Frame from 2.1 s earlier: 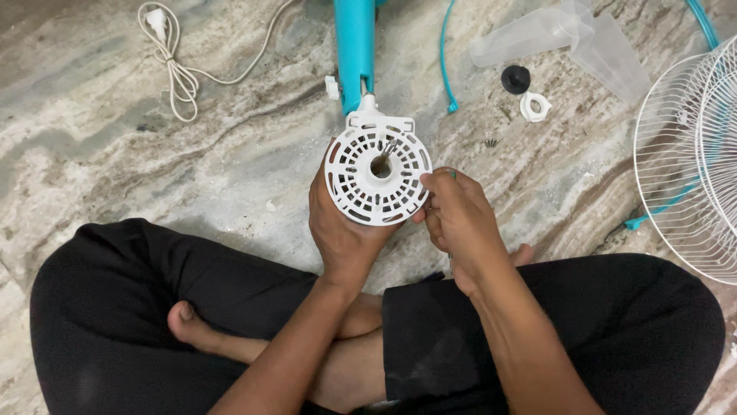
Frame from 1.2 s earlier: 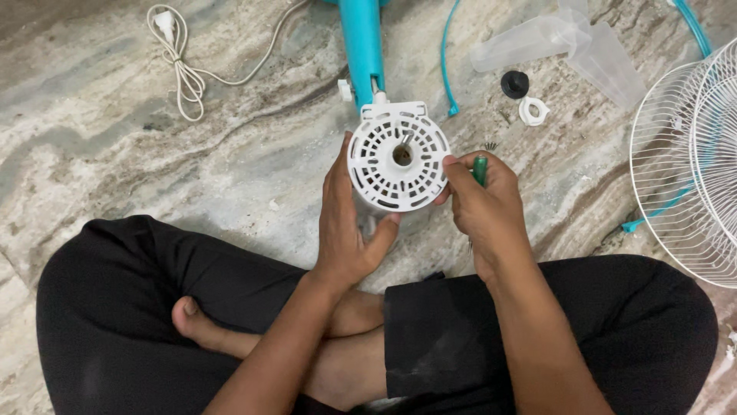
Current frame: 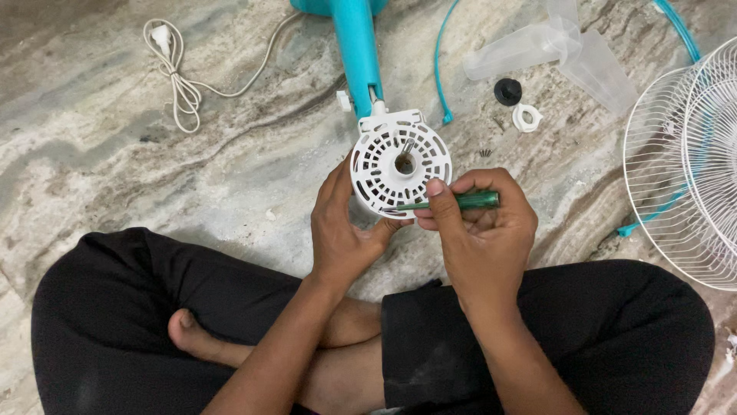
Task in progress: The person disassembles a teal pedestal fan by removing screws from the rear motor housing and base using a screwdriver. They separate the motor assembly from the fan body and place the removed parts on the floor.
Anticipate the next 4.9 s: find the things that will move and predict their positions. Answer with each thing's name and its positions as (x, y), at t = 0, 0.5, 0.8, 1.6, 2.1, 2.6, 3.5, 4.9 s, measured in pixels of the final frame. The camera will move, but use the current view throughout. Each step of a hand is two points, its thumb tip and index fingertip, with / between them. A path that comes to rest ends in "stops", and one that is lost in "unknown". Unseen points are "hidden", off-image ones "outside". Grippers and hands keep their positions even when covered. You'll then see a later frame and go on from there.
green screwdriver: (451, 203) (442, 227) (448, 219) (453, 216) (444, 222) (444, 220) (439, 222) (462, 221)
left hand: (416, 220)/(359, 149) (414, 212)/(358, 149) (409, 211)/(363, 148) (417, 219)/(361, 149) (413, 212)/(362, 148) (415, 216)/(359, 151) (415, 217)/(363, 152) (407, 207)/(366, 154)
right hand: (435, 185)/(448, 189) (415, 209)/(441, 224) (426, 199)/(432, 208) (436, 190)/(444, 211) (421, 198)/(430, 215) (421, 196)/(432, 214) (444, 196)/(448, 220) (417, 195)/(440, 185)

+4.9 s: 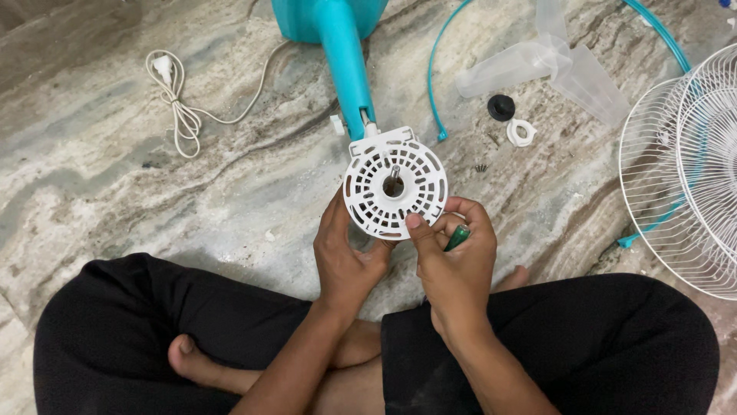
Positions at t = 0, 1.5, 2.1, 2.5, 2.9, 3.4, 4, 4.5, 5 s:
green screwdriver: (456, 239) (440, 226) (432, 244) (438, 247) (434, 239) (435, 234) (458, 202) (472, 139) (493, 152)
left hand: (401, 227)/(359, 177) (414, 248)/(356, 160) (416, 250)/(355, 159) (416, 251)/(356, 158) (417, 248)/(355, 159) (415, 243)/(352, 159) (419, 238)/(353, 159) (419, 241)/(359, 160) (416, 228)/(357, 157)
right hand: (409, 215)/(433, 203) (440, 215)/(443, 213) (419, 244)/(424, 228) (420, 238)/(429, 233) (425, 246)/(434, 232) (437, 221)/(438, 227) (471, 204)/(452, 213) (422, 178)/(454, 167) (420, 170)/(458, 168)

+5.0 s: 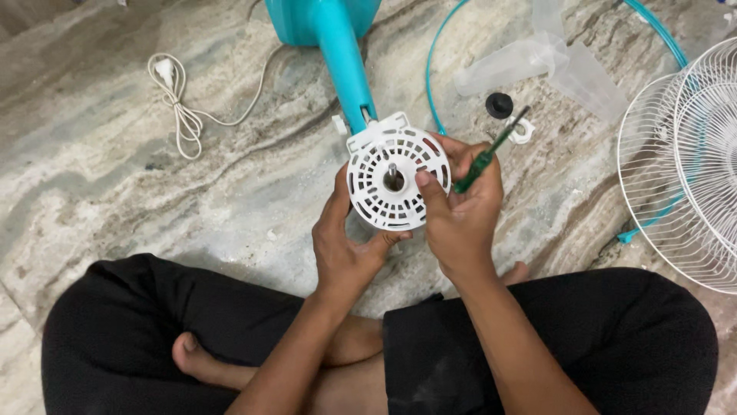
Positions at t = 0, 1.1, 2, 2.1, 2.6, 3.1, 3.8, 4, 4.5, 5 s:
green screwdriver: (489, 152) (482, 143) (419, 239) (415, 238) (445, 236) (425, 234) (421, 229) (416, 233) (420, 241) (421, 198)
white slotted motor cover: (397, 179) (398, 183) (413, 191) (412, 192) (410, 189) (405, 182) (406, 177) (401, 179) (398, 182) (341, 180)
teal fan body with motor: (351, 85) (351, 85) (356, 87) (354, 89) (358, 86) (357, 83) (355, 78) (353, 79) (348, 83) (323, 76)
left hand: (416, 228)/(356, 159) (416, 239)/(359, 182) (422, 250)/(370, 160) (422, 251)/(373, 162) (418, 244)/(370, 163) (411, 231)/(361, 156) (404, 231)/(363, 202) (393, 230)/(365, 207) (383, 232)/(366, 209) (313, 220)/(304, 204)
right hand: (418, 171)/(455, 168) (451, 160)/(452, 157) (432, 252)/(436, 253) (430, 249)/(429, 247) (430, 233)/(432, 232) (428, 229)/(417, 239) (420, 225)/(410, 228) (414, 229)/(407, 230) (406, 231)/(411, 229) (425, 203)/(420, 203)

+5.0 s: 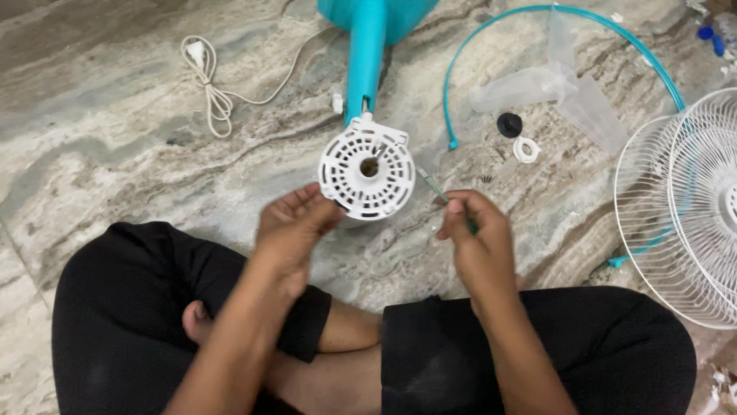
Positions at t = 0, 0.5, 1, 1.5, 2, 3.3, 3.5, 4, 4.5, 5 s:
green screwdriver: (442, 196) (353, 188) (229, 143) (241, 175) (316, 92) (325, 120) (295, 110) (255, 156) (240, 188) (243, 201)
white slotted motor cover: (367, 172) (321, 166) (331, 196) (343, 214) (319, 172) (322, 198) (326, 197) (338, 211) (337, 220) (335, 221)
teal fan body with motor: (365, 73) (346, 64) (346, 64) (359, 76) (357, 51) (425, 96) (425, 95) (419, 113) (417, 108) (413, 109)
left hand: (337, 206)/(329, 191) (304, 188)/(278, 177) (308, 197)/(293, 190) (326, 212)/(312, 201) (296, 189)/(276, 175) (356, 242)/(298, 169) (350, 235)/(296, 166) (353, 238)/(314, 195) (352, 240)/(327, 206) (352, 239)/(320, 198)
right hand: (448, 200)/(440, 201) (359, 201)/(357, 180) (242, 153)/(275, 154) (240, 198)/(278, 179) (288, 124)/(318, 114) (349, 153)/(325, 136) (320, 147)/(308, 136) (283, 175)/(282, 168) (251, 210)/(274, 187) (251, 213)/(281, 190)

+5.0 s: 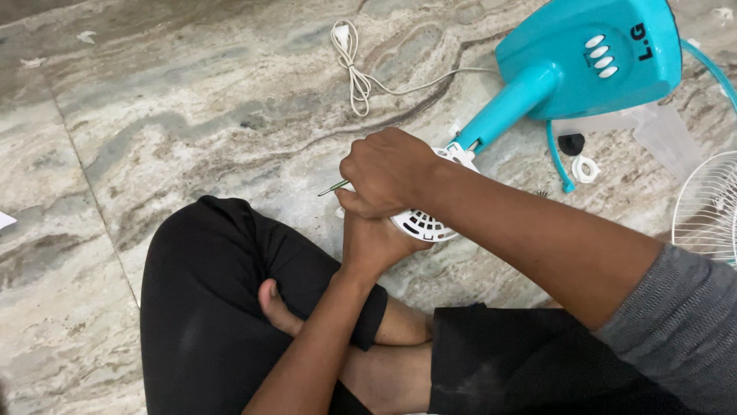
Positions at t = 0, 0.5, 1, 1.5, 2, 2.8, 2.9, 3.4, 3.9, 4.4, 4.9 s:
green screwdriver: (339, 184) (351, 175) (415, 144) (505, 117) outside (719, 171) (703, 179) (678, 183) (685, 186) (727, 183) (706, 184)
white slotted motor cover: (424, 214) (429, 206) (478, 202) (486, 208) (571, 231) (579, 183) (579, 195) (577, 211) (585, 212) (611, 202) (579, 209)
teal fan body with motor: (494, 118) (499, 122) (531, 110) (535, 122) stops
left hand: (438, 233)/(411, 191) (436, 240)/(407, 199) (455, 260)/(399, 168) (495, 281)/(470, 191) (542, 218)/(561, 235) (612, 172)/(613, 166) (615, 183)/(615, 192) (618, 198)/(612, 215) (622, 209)/(612, 197) (647, 214)/(632, 205) (610, 229)/(599, 234)
right hand: (346, 196)/(373, 179) (353, 202)/(384, 168) (401, 174)/(450, 158) (467, 131)/(518, 156) (707, 195)/(706, 243) (669, 193)/(696, 187) (661, 203)/(683, 198) (652, 209)/(649, 213) (663, 212)/(657, 216) (702, 180)/(686, 198) (678, 190)/(680, 198)

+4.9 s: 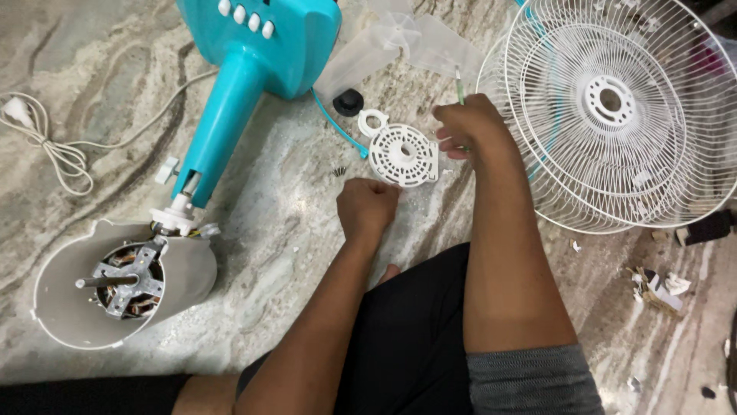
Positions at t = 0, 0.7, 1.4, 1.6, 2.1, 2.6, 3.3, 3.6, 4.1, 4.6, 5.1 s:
green screwdriver: (459, 89) (420, 103) (389, 111) (402, 105) (403, 73) (342, 130) (214, 239) (197, 259) (187, 254) (170, 257) (176, 251)
white slotted motor cover: (404, 156) (405, 159) (410, 168) (409, 166) (405, 149) (424, 146) stops
teal fan body with motor: (214, 136) (214, 136) (214, 136) (214, 136) (214, 136) (214, 136) (217, 144) (201, 147) (203, 152) (199, 153) (195, 152)
left hand: (396, 187)/(391, 196) (390, 191)/(374, 168) (412, 205)/(392, 159) (408, 193)/(395, 161) (392, 169)/(379, 138) (278, 173)/(262, 128) (73, 324)/(82, 306) (93, 330)/(70, 297) (109, 320)/(87, 301) (91, 316)/(83, 299) (84, 319)/(64, 303)
right hand: (436, 110)/(450, 113) (410, 137)/(422, 131) (384, 133)/(389, 127) (392, 123)/(403, 118) (397, 109)/(398, 98) (326, 140)/(326, 129) (204, 265)/(207, 245) (169, 286)/(186, 255) (164, 276)/(174, 254) (133, 303)/(161, 268) (148, 314)/(168, 268)

